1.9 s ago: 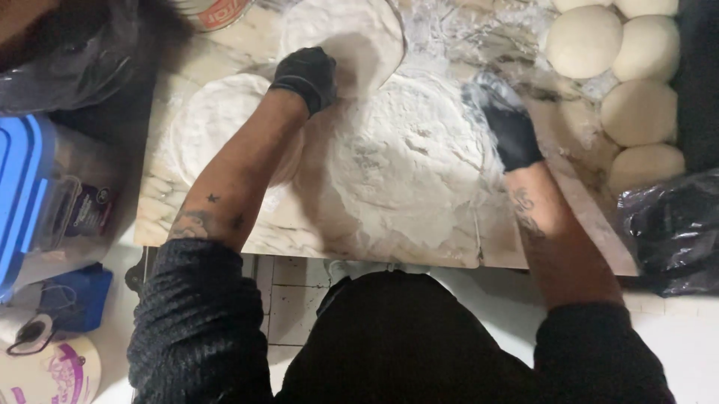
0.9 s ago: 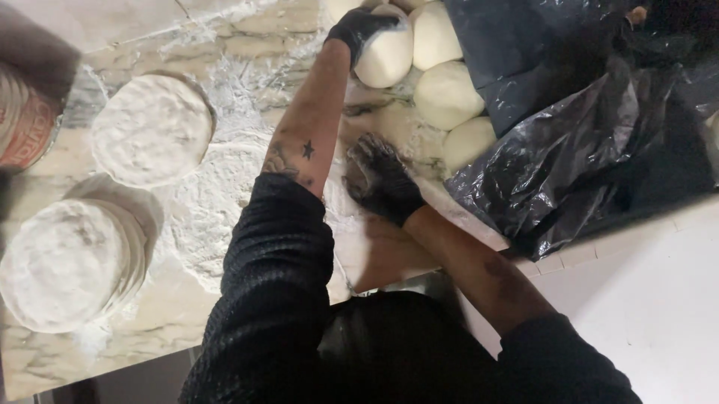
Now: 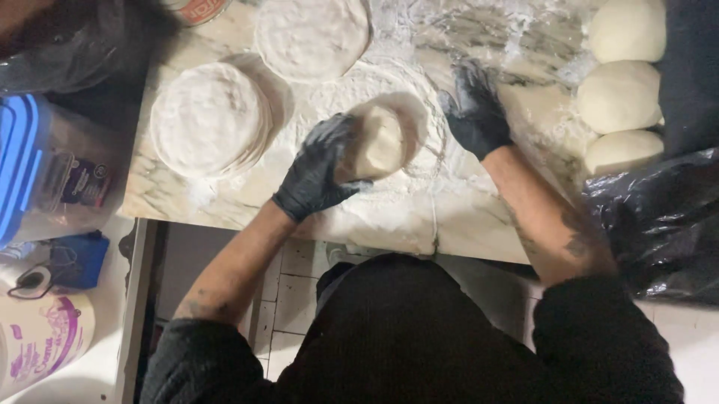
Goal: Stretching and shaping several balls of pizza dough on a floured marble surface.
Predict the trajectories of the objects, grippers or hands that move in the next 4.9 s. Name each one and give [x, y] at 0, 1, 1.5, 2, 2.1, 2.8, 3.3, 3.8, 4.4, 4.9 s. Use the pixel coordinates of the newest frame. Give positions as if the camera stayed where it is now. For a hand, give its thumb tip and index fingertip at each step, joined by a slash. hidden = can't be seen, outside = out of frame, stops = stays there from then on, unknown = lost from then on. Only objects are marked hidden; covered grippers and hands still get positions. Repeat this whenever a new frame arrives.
pizza dough ball: [374, 141] [363, 176] [355, 180] [341, 181] [349, 179] [373, 170] [375, 180] [378, 184] [380, 189] [380, 195]
left hand: [372, 184]/[360, 127] [401, 151]/[395, 103] [365, 139]/[372, 117] [362, 140]/[342, 109] [375, 138]/[354, 108] [400, 133]/[395, 107] [410, 135]/[401, 125] [405, 143]/[392, 134] [404, 138]/[390, 133] [409, 143]/[399, 136]
right hand: [443, 97]/[458, 66] [434, 155]/[436, 129] [366, 226]/[403, 158] [414, 126]/[407, 108] [393, 125]/[392, 100] [418, 112]/[415, 106] [429, 94]/[425, 74] [431, 101]/[424, 71] [440, 102]/[430, 65] [435, 108]/[426, 69]

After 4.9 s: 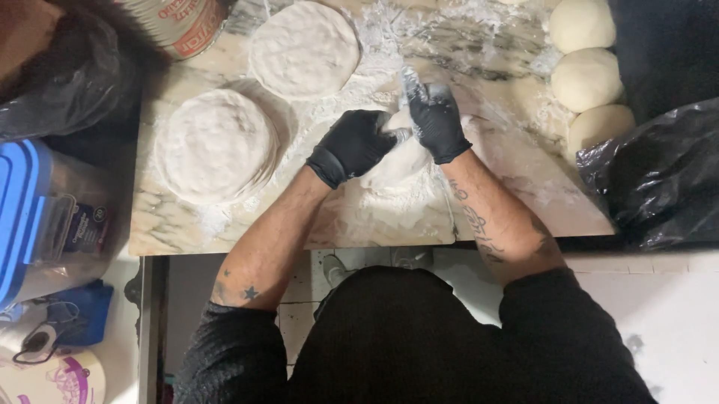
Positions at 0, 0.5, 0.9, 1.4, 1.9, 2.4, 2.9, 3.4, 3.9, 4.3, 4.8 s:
pizza dough ball: [397, 151] [395, 151] [390, 143] [388, 140] [389, 138] [397, 129] [401, 124] [394, 121] [384, 125] [357, 105] [379, 120]
left hand: [402, 134]/[391, 130] [402, 134]/[394, 118] [386, 118]/[387, 117] [385, 118]/[382, 118] [388, 110]/[384, 112] [398, 101]/[390, 108] [403, 95]/[391, 104] [395, 92]/[378, 106] [392, 105]/[378, 97] [339, 83]/[338, 75] [353, 130]/[357, 106]
right hand: [417, 107]/[404, 74] [412, 103]/[402, 75] [416, 86]/[404, 71] [411, 90]/[401, 73] [419, 90]/[411, 56] [419, 77]/[413, 42] [431, 75]/[422, 36] [423, 68]/[418, 38] [399, 60]/[389, 47] [400, 99]/[388, 87] [409, 128]/[399, 107]

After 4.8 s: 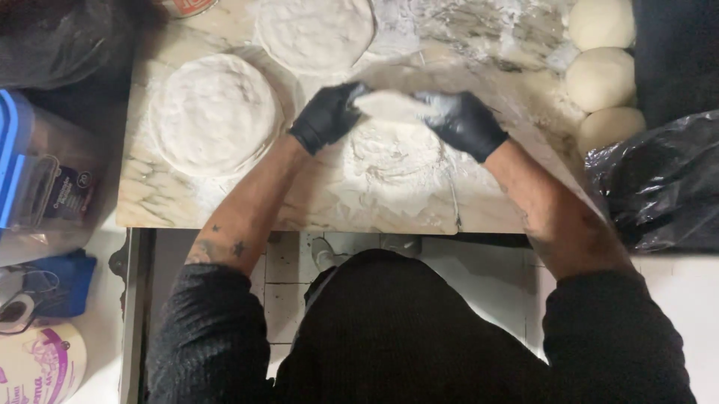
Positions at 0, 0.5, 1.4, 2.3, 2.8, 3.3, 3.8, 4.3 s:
pizza dough ball: [393, 108] [394, 130] [393, 154] [394, 104] [393, 117] [354, 99] [383, 131] [375, 127]
left hand: [365, 116]/[371, 91] [384, 145]/[374, 139] [386, 196]/[376, 174] [422, 113]/[418, 83] [391, 106]/[382, 75] [269, 98]/[323, 67] [340, 136]/[312, 110] [411, 146]/[404, 121]
right hand: [424, 118]/[415, 96] [418, 193]/[399, 140] [437, 227]/[410, 176] [440, 116]/[453, 81] [419, 93]/[418, 81] [421, 150]/[407, 157] [451, 147]/[449, 126] [411, 179]/[415, 116]

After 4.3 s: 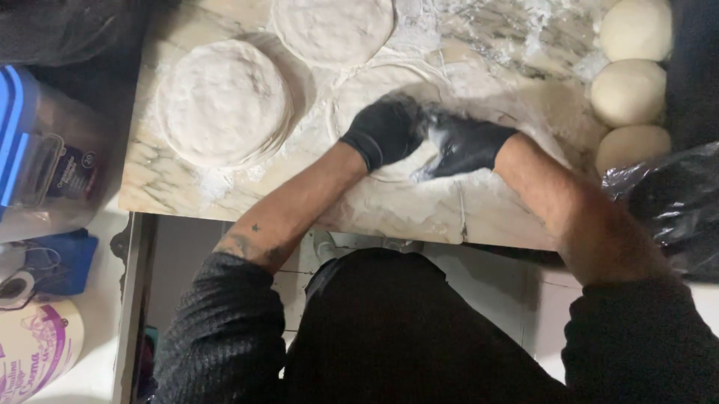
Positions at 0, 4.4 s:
pizza dough ball: [388, 118] [365, 183]
left hand: [423, 140]/[418, 113] [348, 162]/[350, 165]
right hand: [422, 173]/[429, 109] [377, 223]/[360, 185]

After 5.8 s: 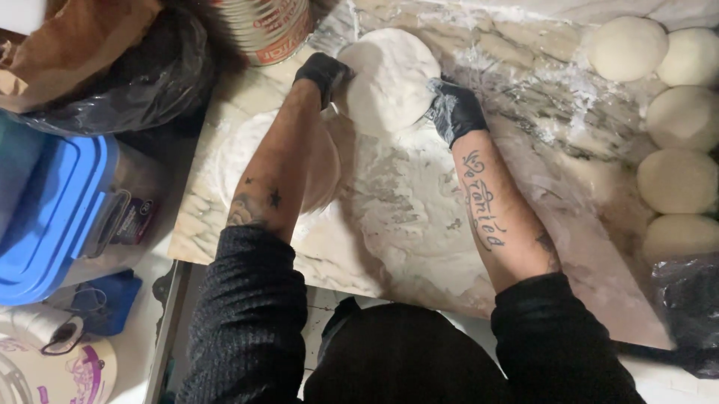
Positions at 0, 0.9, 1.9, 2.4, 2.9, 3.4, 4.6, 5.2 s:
pizza dough ball: [388, 81] [372, 54] stops
pizza dough ball: [627, 48] [627, 48] hidden hidden hidden [450, 147] [459, 123] [469, 112]
left hand: [354, 71]/[351, 78] [449, 125]/[446, 83] [343, 283]/[313, 253] [358, 295]/[326, 263] [353, 220]/[307, 190] [406, 175]/[370, 126] [464, 119]/[427, 83] [476, 119]/[464, 76]
right hand: [431, 80]/[422, 72] [500, 80]/[516, 55] [105, 177]/[52, 140] unknown

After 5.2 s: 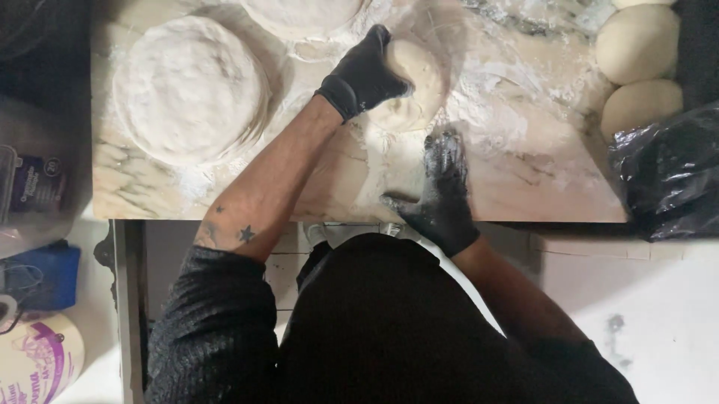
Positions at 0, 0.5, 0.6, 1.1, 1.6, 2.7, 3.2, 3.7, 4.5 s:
pizza dough ball: [404, 85] [368, 99] [366, 108] [369, 123] [372, 126] [371, 122] [377, 123] [374, 130] [374, 140]
left hand: [412, 92]/[395, 45] [361, 139]/[370, 105] [369, 167]/[363, 116] [327, 123]/[323, 88] [371, 137]/[354, 108] [374, 107]/[358, 106] [374, 111]/[363, 106] [380, 117]/[357, 115] [380, 126]/[360, 120]
right hand: [386, 195]/[433, 132] [407, 136]/[421, 94] [416, 115]/[417, 81] [351, 142]/[343, 119] [397, 128]/[401, 102] [404, 74]/[394, 40] [404, 71]/[396, 32] [406, 77]/[395, 40] [402, 80]/[389, 42]

